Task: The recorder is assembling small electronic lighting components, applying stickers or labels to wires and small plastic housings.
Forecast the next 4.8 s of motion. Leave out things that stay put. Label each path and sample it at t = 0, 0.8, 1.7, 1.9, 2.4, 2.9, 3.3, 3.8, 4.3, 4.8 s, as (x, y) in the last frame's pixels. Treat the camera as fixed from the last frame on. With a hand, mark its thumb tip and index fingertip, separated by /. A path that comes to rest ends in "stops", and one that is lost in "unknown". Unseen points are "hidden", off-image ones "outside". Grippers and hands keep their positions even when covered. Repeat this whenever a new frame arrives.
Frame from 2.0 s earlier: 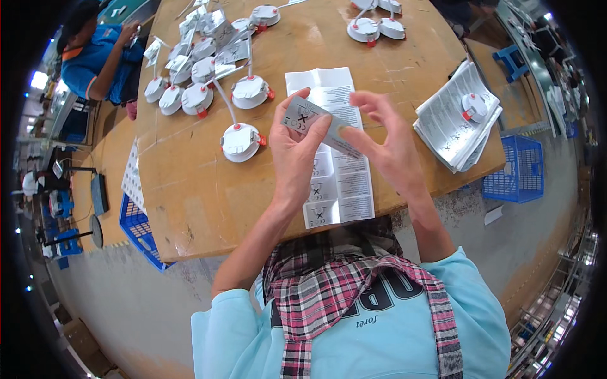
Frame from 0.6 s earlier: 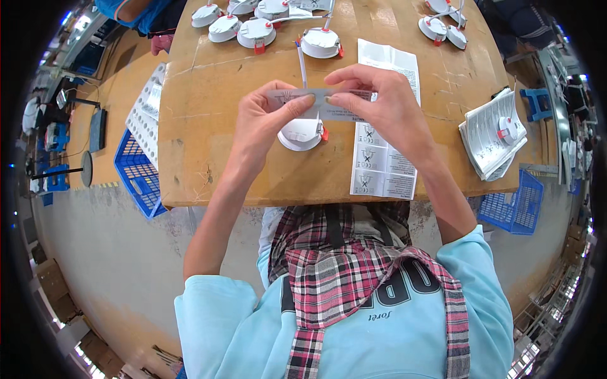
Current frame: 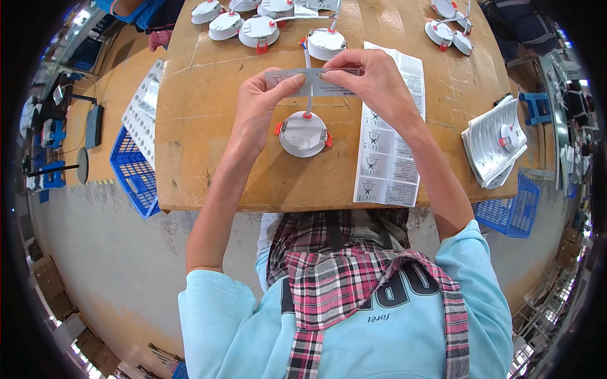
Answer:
silver printed label: (314, 82) (316, 80) (326, 75) (330, 74) (333, 76) (330, 78) (326, 78) (315, 86) (315, 81) (320, 72)
white round downlight with cable and red clips: (303, 134) (303, 134) (307, 129) (311, 124) (311, 125) (309, 131) (309, 136) (307, 138) (307, 135) (310, 129)
left hand: (299, 77)/(299, 81) (303, 74)/(303, 78) (308, 89)/(286, 64) (320, 125)/(297, 88) (322, 131)/(303, 102) (305, 84)/(297, 74) (299, 65)/(305, 63) (344, 74)/(358, 68) (333, 73)/(345, 71) (314, 65)/(319, 66)
right hand: (329, 77)/(329, 72) (332, 74)/(332, 71) (328, 71)/(333, 69) (333, 68)/(339, 66) (339, 69)/(342, 73) (332, 69)/(333, 73) (331, 73)/(331, 74) (332, 79)/(335, 80) (330, 86)/(338, 78) (338, 72)/(346, 67)

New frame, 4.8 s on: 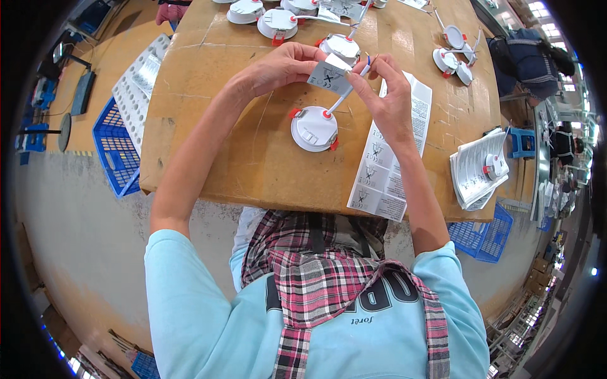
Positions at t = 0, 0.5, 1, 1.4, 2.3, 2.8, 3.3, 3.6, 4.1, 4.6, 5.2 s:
silver printed label: (331, 76) (335, 72) (337, 70) (338, 69) (339, 70) (340, 71) (347, 72) (353, 74) (348, 85) (351, 83) (355, 81)
left hand: (326, 68)/(330, 70) (324, 64)/(325, 67) (321, 63)/(328, 65) (315, 61)/(328, 61) (314, 72)/(324, 69) (318, 70)/(325, 70) (330, 74)/(331, 74) (341, 80)/(341, 78) (338, 77)/(336, 78) (331, 71)/(347, 57) (344, 78)/(339, 78)
right hand: (349, 79)/(357, 76) (354, 73)/(357, 71) (356, 71)/(358, 68) (355, 69)/(358, 65) (356, 69)/(358, 66) (356, 69)/(357, 66) (373, 76)/(387, 74) (343, 86)/(356, 94) (359, 95)/(364, 97) (361, 94)/(366, 100) (354, 96)/(362, 103)

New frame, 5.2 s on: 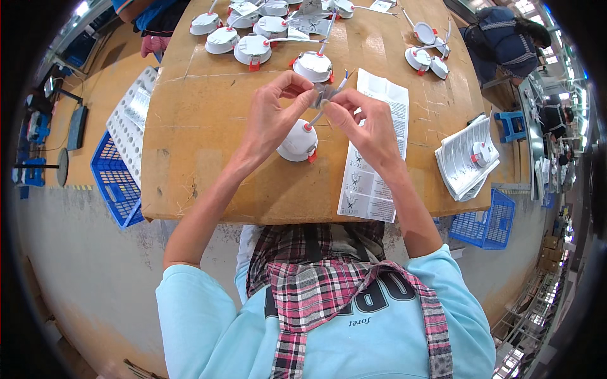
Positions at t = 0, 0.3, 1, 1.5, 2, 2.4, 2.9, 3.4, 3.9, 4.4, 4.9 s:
silver printed label: (323, 95) (321, 99) (281, 112) (275, 113) (297, 96) (302, 86) (302, 86) (302, 83) (312, 87) (310, 87) (299, 89)
white round downlight with cable and red clips: (297, 140) (296, 140) (291, 157) (291, 154) (294, 145) (298, 139) (299, 137) (298, 137) (299, 132) (303, 136) (303, 136)
left hand: (313, 94)/(309, 94) (314, 92)/(311, 94) (298, 83)/(296, 87) (296, 80)/(297, 82) (282, 81)/(285, 84) (282, 82)/(286, 85) (282, 81)/(287, 82) (286, 80)/(289, 81) (305, 86)/(303, 85) (284, 74)/(285, 76) (287, 74)/(289, 76)
right hand: (323, 109)/(334, 115) (327, 98)/(334, 106) (349, 122)/(347, 127) (284, 99)/(292, 82) (310, 89)/(314, 84) (317, 80)/(319, 78) (316, 81)/(320, 75) (326, 68)/(332, 62) (317, 89)/(324, 95) (336, 104)/(337, 109) (304, 86)/(300, 70)

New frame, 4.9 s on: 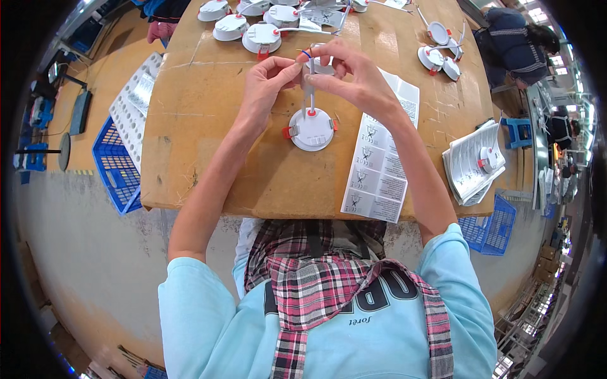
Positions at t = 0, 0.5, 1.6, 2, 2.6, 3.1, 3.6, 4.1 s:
silver printed label: (309, 81) (312, 76) (312, 68) (311, 70) (317, 63) (322, 70) (318, 72) (307, 72)
white round downlight with cable and red clips: (311, 129) (312, 119) (313, 117) (312, 122) (307, 116) (307, 115) (308, 122) (308, 121)
left hand: (297, 64)/(299, 67) (292, 62)/(295, 65) (292, 64)/(296, 62) (291, 67)/(293, 65) (304, 66)/(303, 64) (311, 68)/(309, 65) (289, 59)/(291, 60) (290, 59)/(294, 61)
right hand: (316, 78)/(312, 61) (325, 60)/(326, 62) (326, 56)/(326, 55) (324, 59)/(322, 56) (339, 57)/(348, 54) (330, 75)/(335, 76) (351, 88)/(348, 89) (315, 67)/(309, 56)

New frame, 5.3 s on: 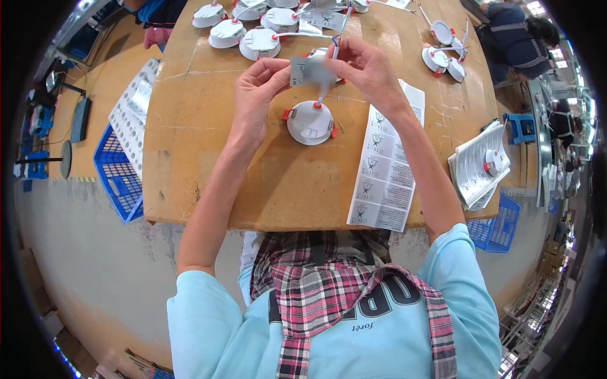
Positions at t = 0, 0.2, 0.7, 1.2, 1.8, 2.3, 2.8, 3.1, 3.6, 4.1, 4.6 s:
white round downlight with cable and red clips: (310, 122) (310, 124) (311, 125) (312, 129) (309, 127) (308, 127) (310, 135) (310, 135) (312, 138) (310, 137) (312, 133)
left hand: (288, 70)/(291, 65) (287, 70)/(291, 65) (287, 71)/(290, 65) (293, 73)/(296, 70) (301, 74)/(300, 73) (302, 72)/(302, 76) (292, 67)/(292, 70) (294, 67)/(294, 71) (287, 73)/(291, 75) (289, 79)/(294, 76) (294, 77)/(297, 78)
right hand: (325, 63)/(326, 60) (325, 63)/(325, 61) (327, 64)/(323, 61) (327, 67)/(326, 63) (337, 60)/(351, 51) (332, 86)/(338, 92) (358, 108)/(352, 111) (330, 79)/(324, 64) (328, 78)/(326, 72) (334, 77)/(331, 72) (333, 71)/(334, 70)

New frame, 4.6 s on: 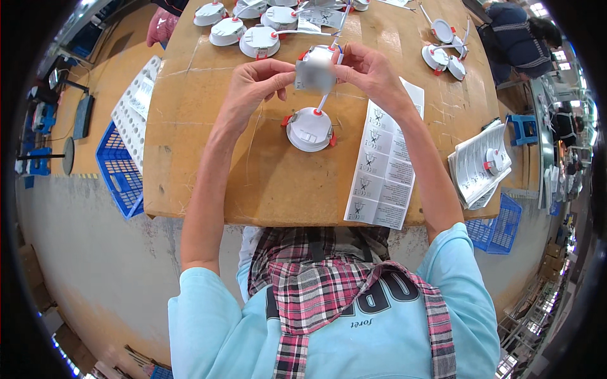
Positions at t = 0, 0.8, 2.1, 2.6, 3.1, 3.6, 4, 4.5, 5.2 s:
silver printed label: (314, 76) (314, 75) (314, 74) (322, 78) (337, 78) (334, 76) stops
left hand: (291, 74)/(295, 75) (286, 71)/(293, 70) (281, 58)/(299, 67) (306, 99)/(311, 76) (318, 109)/(331, 84) (329, 103)/(327, 88) (325, 97)/(324, 89) (321, 97)/(320, 88) (316, 89)/(313, 83)
right hand: (331, 68)/(331, 67) (330, 68)/(336, 69) (327, 64)/(323, 65) (340, 82)/(339, 81) (346, 88)/(341, 86) (345, 85)/(337, 88) (341, 82)/(335, 89) stops

